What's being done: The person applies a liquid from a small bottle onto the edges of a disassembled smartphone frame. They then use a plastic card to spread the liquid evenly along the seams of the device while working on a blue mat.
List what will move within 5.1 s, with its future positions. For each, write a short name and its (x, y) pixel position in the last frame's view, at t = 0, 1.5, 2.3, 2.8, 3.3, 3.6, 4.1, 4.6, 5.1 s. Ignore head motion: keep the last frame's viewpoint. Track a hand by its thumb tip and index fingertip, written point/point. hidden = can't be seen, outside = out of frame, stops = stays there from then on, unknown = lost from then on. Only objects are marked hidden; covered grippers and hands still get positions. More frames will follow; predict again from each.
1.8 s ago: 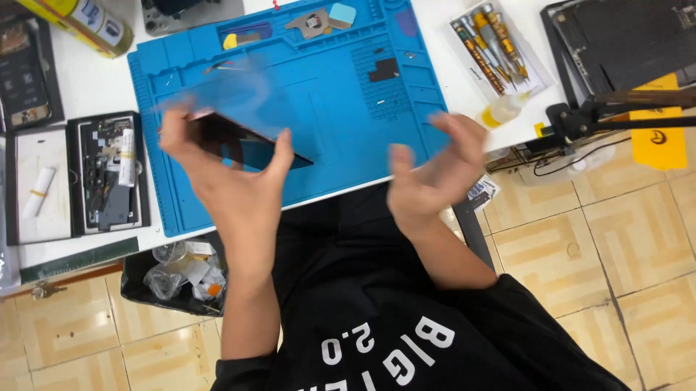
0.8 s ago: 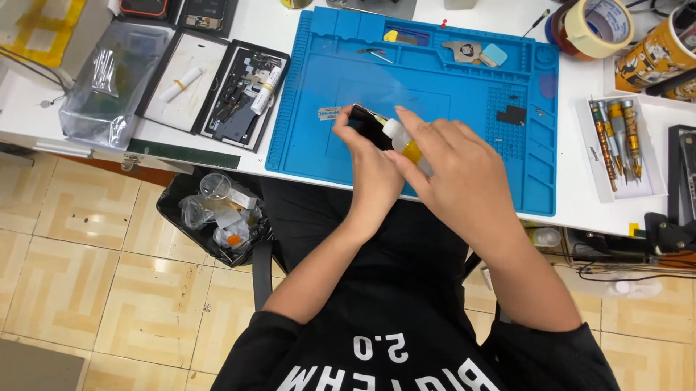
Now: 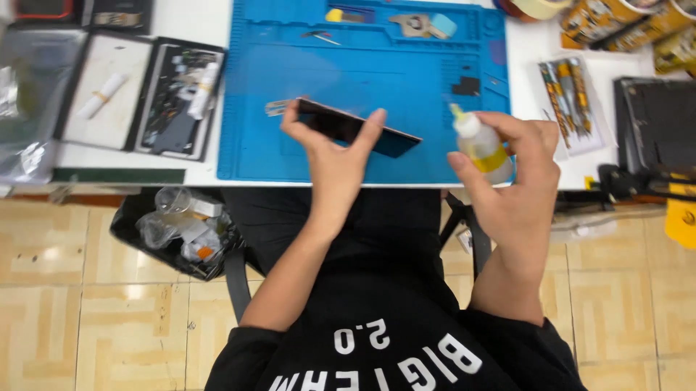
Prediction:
thin clear plastic card: (296, 78) (296, 97) (284, 104) (278, 113) (312, 92) (283, 99) (274, 107) (287, 93) (298, 88)
small needle-tip bottle with yellow band: (483, 150) (548, 153) stops
left hand: (378, 118)/(304, 98) (296, 112)/(298, 108) (294, 114)/(297, 116) (291, 114)/(292, 118) (302, 115)/(298, 105) (297, 114)/(298, 112) (293, 114)/(293, 114) (295, 111)/(298, 109) (296, 107)/(301, 106)
right hand: (454, 152)/(479, 120) (349, 134)/(353, 84) (335, 115)/(337, 112) (331, 112)/(339, 116) (333, 111)/(334, 105) (320, 111)/(335, 114) (316, 107)/(333, 115) (320, 106)/(337, 113) (319, 116)/(333, 115)

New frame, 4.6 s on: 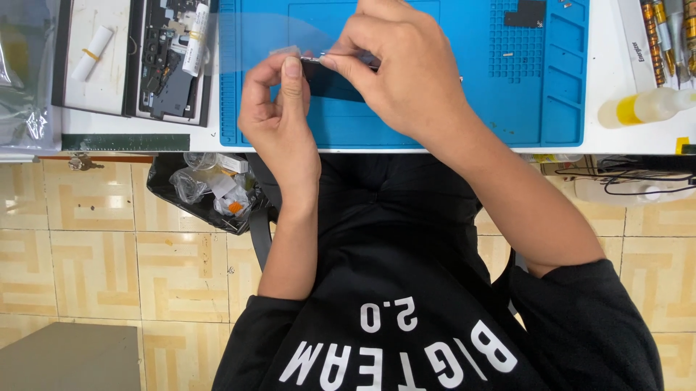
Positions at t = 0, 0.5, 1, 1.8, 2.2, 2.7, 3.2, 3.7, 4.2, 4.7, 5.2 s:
thin clear plastic card: (277, 41) (291, 34) (275, 36) (262, 48) (296, 35) (290, 59) (280, 47) stops
left hand: (289, 66)/(294, 62) (289, 61)/(297, 58) (285, 61)/(291, 63) (277, 64)/(284, 67) (293, 60)/(288, 44) (299, 62)/(303, 66) (292, 65)/(301, 71) (289, 66)/(296, 73) (296, 61)/(301, 65) (294, 64)/(301, 71) (292, 67)/(298, 75)
right hand: (322, 56)/(344, 65) (321, 70)/(338, 67) (319, 54)/(333, 59) (309, 44)/(324, 55) (320, 53)/(337, 55) (328, 51)/(355, 62) (322, 51)/(344, 60) (319, 52)/(337, 60) (328, 54)/(350, 61) (325, 48)/(345, 57) (319, 50)/(342, 57)

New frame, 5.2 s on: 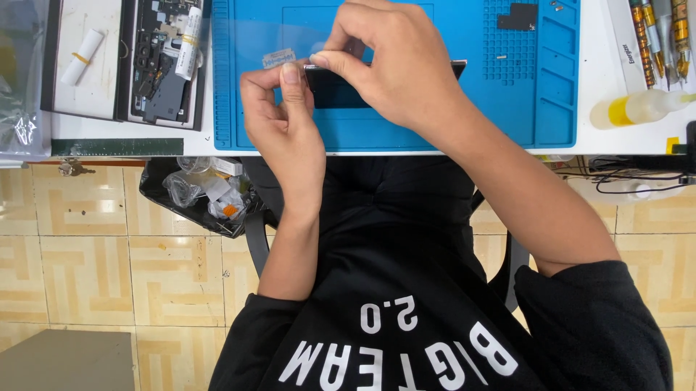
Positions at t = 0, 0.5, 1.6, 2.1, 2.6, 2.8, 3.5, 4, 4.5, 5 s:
thin clear plastic card: (272, 47) (273, 52) (283, 56) (278, 54) (275, 56) (280, 53) (274, 58) (274, 59) (290, 56) (297, 90)
left hand: (287, 70)/(293, 79) (285, 76)/(291, 81) (298, 71)/(301, 74) (295, 71)/(300, 77) (297, 72)/(298, 68) (300, 72)/(301, 68) (295, 73)/(299, 77) (293, 77)/(299, 79) (308, 77)/(306, 68) (305, 95)/(302, 86)
right hand: (314, 53)/(338, 60) (309, 55)/(335, 63) (321, 61)/(351, 69) (317, 57)/(337, 63) (324, 54)/(338, 57) (328, 54)/(340, 59) (318, 54)/(332, 58) (315, 55)/(330, 58) (330, 65)/(352, 71) (328, 85)/(347, 83)

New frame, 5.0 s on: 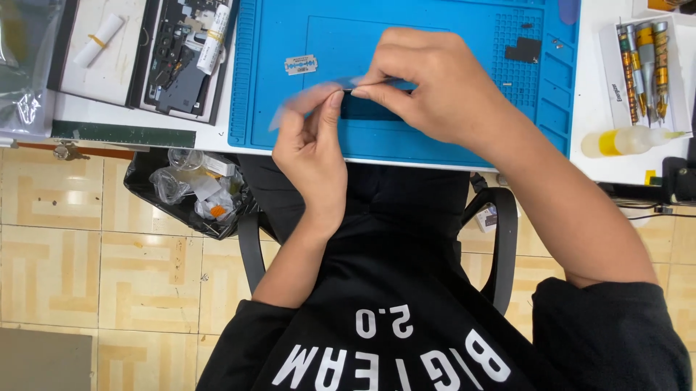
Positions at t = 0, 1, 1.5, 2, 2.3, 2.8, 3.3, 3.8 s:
thin clear plastic card: (326, 92) (307, 92) (321, 84) (318, 92) (315, 91) (312, 69) (329, 89) (310, 91)
left hand: (335, 98)/(333, 89) (326, 102)/(322, 98) (337, 96)/(336, 85) (332, 95)/(330, 95) (333, 95)/(329, 94) (347, 94)/(331, 69) (343, 91)/(339, 88) (339, 93)/(337, 92)
right hand: (356, 91)/(375, 90) (341, 89)/(365, 88) (358, 89)/(385, 97) (356, 88)/(380, 91) (351, 86)/(377, 89) (356, 80)/(385, 83) (363, 85)/(381, 90) (353, 84)/(378, 87)

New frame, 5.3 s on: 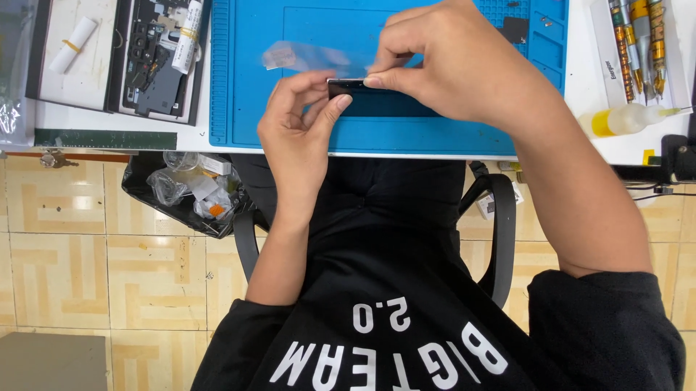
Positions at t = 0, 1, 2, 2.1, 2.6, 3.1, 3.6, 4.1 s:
thin clear plastic card: (324, 59) (306, 75) (303, 87) (303, 86) (305, 87) (327, 66) (341, 42) (349, 36)
small needle-tip bottle with yellow band: (618, 122) (618, 122) (618, 122) (618, 122) (618, 122) (627, 122) (637, 123) (352, 134)
left hand: (348, 95)/(331, 75) (327, 95)/(320, 85) (313, 95)/(312, 92) (313, 95)/(312, 92) (315, 93)/(314, 91) (334, 80)/(330, 75) (324, 69)/(334, 57) (318, 63)/(327, 51)
right hand: (366, 80)/(385, 85) (326, 85)/(342, 86) (337, 84)/(355, 83) (337, 84)/(357, 83) (338, 84)/(359, 83) (531, 102)/(654, 46) (619, 108)/(659, 109) (348, 106)/(335, 123)

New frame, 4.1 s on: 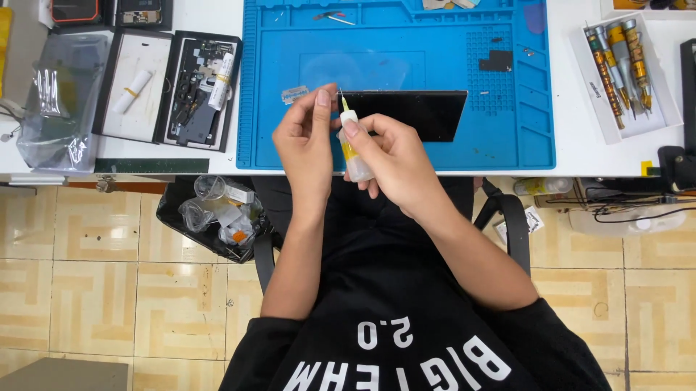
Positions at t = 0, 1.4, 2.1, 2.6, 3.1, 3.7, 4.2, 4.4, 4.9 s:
smartphone with black screen: (401, 115) (402, 116) (404, 123) (392, 127) (399, 125) stops
thin clear plastic card: (350, 72) (351, 78) (348, 89) (325, 110) (328, 121) (328, 117) (333, 120) (328, 124) (328, 118)
small needle-tip bottle with yellow band: (355, 149) (445, 141) (606, 117) stops
left hand: (325, 93)/(333, 84) (330, 96)/(337, 91) (337, 118)/(335, 106) (335, 121)/(328, 115) (330, 124)/(327, 117) (327, 127)/(324, 121) (335, 123)/(330, 128) (331, 123)/(332, 125) (331, 126)/(325, 129)
right hand: (349, 125)/(340, 141) (433, 145)/(453, 107) (465, 139)/(492, 100) (352, 113)/(357, 111) (346, 113)/(358, 112) (344, 114)/(360, 116) (348, 119)/(368, 120) (344, 117)/(359, 119) (343, 119)/(362, 118)

